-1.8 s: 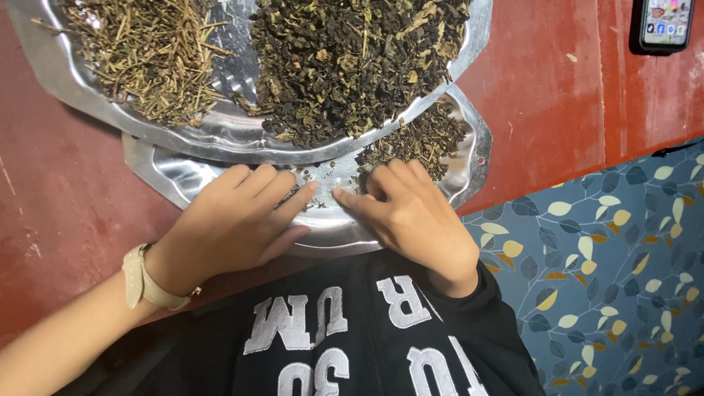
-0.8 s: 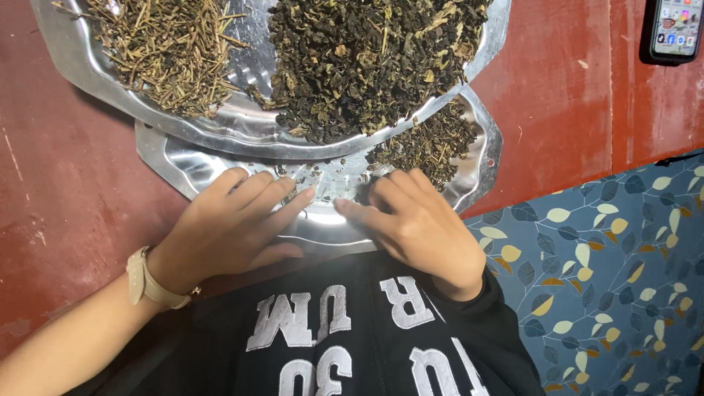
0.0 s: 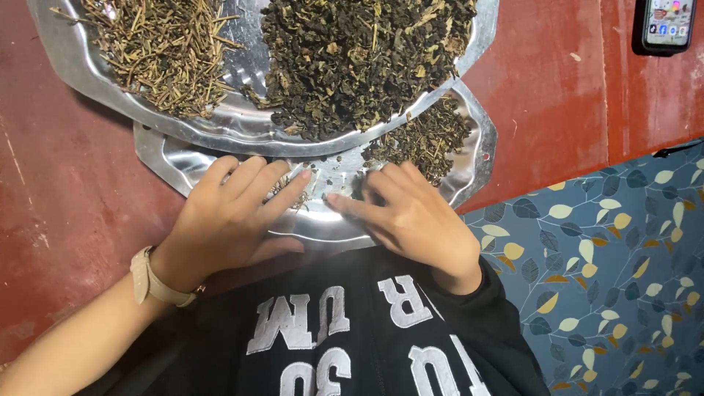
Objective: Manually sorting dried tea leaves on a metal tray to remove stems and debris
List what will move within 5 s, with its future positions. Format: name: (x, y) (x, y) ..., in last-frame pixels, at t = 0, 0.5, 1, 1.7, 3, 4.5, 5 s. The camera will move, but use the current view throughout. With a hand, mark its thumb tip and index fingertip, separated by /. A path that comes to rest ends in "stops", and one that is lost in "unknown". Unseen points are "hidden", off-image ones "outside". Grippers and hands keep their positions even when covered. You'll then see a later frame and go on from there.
left hand: (312, 249)/(306, 174) (316, 264)/(312, 185) (274, 243)/(264, 173) (288, 226)/(261, 166) (299, 272)/(313, 199) (300, 270)/(307, 209) (298, 269)/(306, 210)
right hand: (355, 209)/(327, 195) (338, 190)/(316, 172) (345, 181)/(310, 166) (330, 194)/(298, 158) (416, 211)/(354, 184) (397, 197)/(348, 184) (392, 187)/(336, 175)

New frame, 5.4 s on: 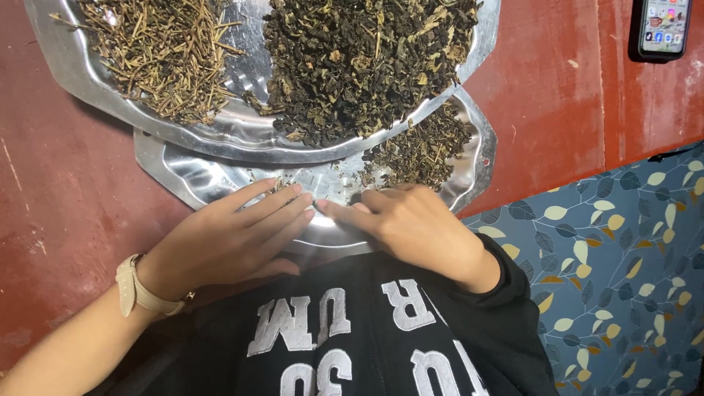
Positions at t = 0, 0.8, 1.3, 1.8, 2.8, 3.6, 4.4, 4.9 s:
right hand: (378, 214)/(320, 201) (374, 207)/(315, 193) (400, 203)/(370, 186) (387, 206)/(350, 198) (411, 192)/(376, 169) (369, 189)/(309, 184) (391, 180)/(367, 156) (399, 198)/(340, 187)

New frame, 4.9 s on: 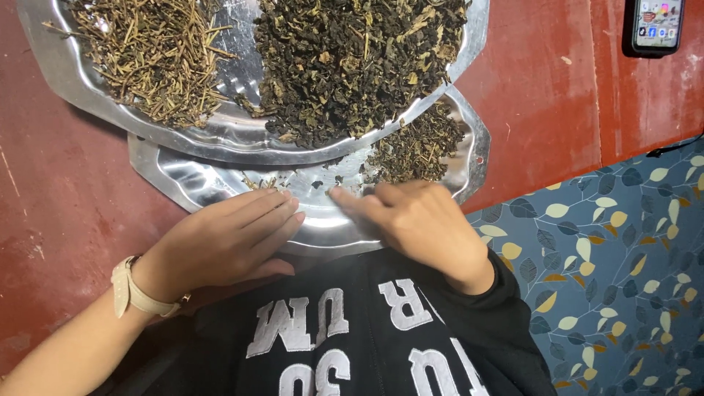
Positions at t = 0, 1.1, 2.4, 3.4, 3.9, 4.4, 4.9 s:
small pile of tea leaf fragments: (418, 147) (418, 147) (418, 147) (418, 147) (418, 147) (446, 143) (417, 170)
left hand: (299, 276)/(300, 217) (299, 276)/(300, 218) (300, 277)/(300, 220) (301, 276)/(305, 218) (373, 231)/(350, 168) (437, 195)/(433, 128) (342, 270)/(350, 242)
right hand: (394, 196)/(334, 187) (381, 202)/(330, 198) (402, 195)/(376, 161) (383, 192)/(351, 175) (484, 185)/(459, 172) (499, 161)/(478, 152) (398, 192)/(441, 108)

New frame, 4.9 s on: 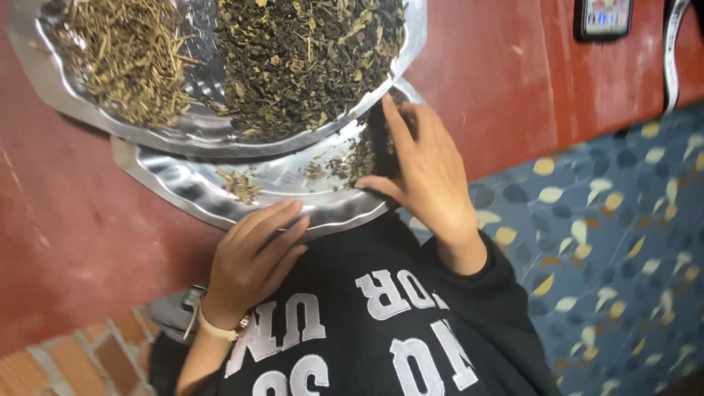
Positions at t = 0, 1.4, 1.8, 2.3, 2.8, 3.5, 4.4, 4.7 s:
small pile of tea leaf fragments: (365, 154) (339, 152) (339, 145) (343, 149) (350, 145) stops
left hand: (306, 247)/(312, 221) (277, 225)/(276, 206) (299, 203)/(285, 170) (305, 202)/(290, 166) (333, 212)/(325, 170) (306, 224)/(288, 191) (305, 228)/(283, 175) (324, 233)/(302, 186)
right hand: (358, 176)/(385, 98) (336, 195)/(324, 158) (339, 204)/(325, 178) (345, 210)/(335, 197) (327, 218)/(325, 202) (313, 223)/(309, 201) (327, 202)/(322, 189) (326, 192)/(322, 183)

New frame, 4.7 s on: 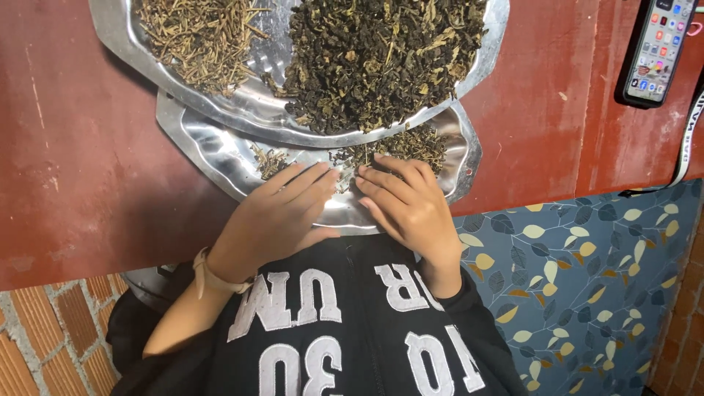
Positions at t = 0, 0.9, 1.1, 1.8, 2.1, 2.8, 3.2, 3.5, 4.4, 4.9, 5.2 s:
left hand: (342, 233)/(334, 184) (290, 235)/(278, 180) (274, 213)/(265, 167) (275, 196)/(266, 155) (275, 195)/(268, 154) (269, 187)/(265, 159) (267, 189)/(264, 157) (268, 187)/(258, 148) stops
right hand: (359, 196)/(356, 185) (348, 192)/(339, 180) (348, 193)/(336, 182) (286, 204)/(271, 173) (316, 189)/(294, 161) (308, 194)/(284, 165) (305, 190)/(276, 162) (308, 188)/(286, 158) (318, 183)/(287, 159) (323, 182)/(296, 159) (309, 186)/(281, 160)

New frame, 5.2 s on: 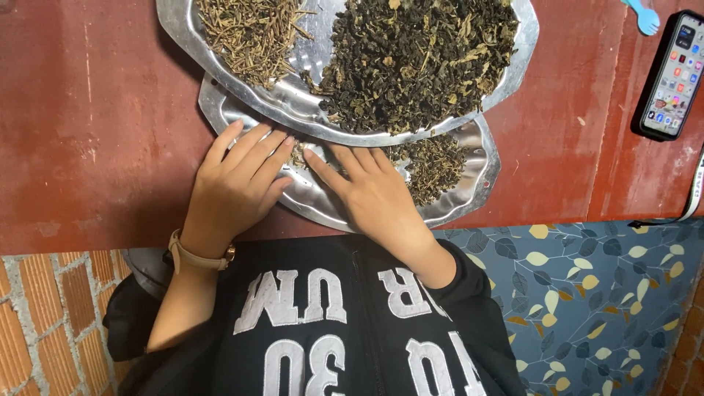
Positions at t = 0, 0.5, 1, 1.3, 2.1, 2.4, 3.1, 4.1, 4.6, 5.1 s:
small bunch of tea stems: (295, 156) (306, 165) hidden hidden (315, 169) (310, 173) (312, 164) hidden hidden hidden
left hand: (297, 180)/(293, 139) (312, 167)/(310, 144) (332, 173)/(341, 156) (278, 166)/(305, 146) (312, 191)/(317, 174) (301, 187)/(302, 186) (297, 177)/(289, 178) unknown
right hand: (333, 182)/(309, 154) (367, 183)/(343, 160) (376, 184)/(352, 157) (386, 177)/(375, 153) (380, 201)/(366, 178) (397, 210)/(377, 189) (422, 220)/(411, 201) (422, 209)/(409, 193) (406, 213)/(397, 198) (383, 210)/(362, 195)

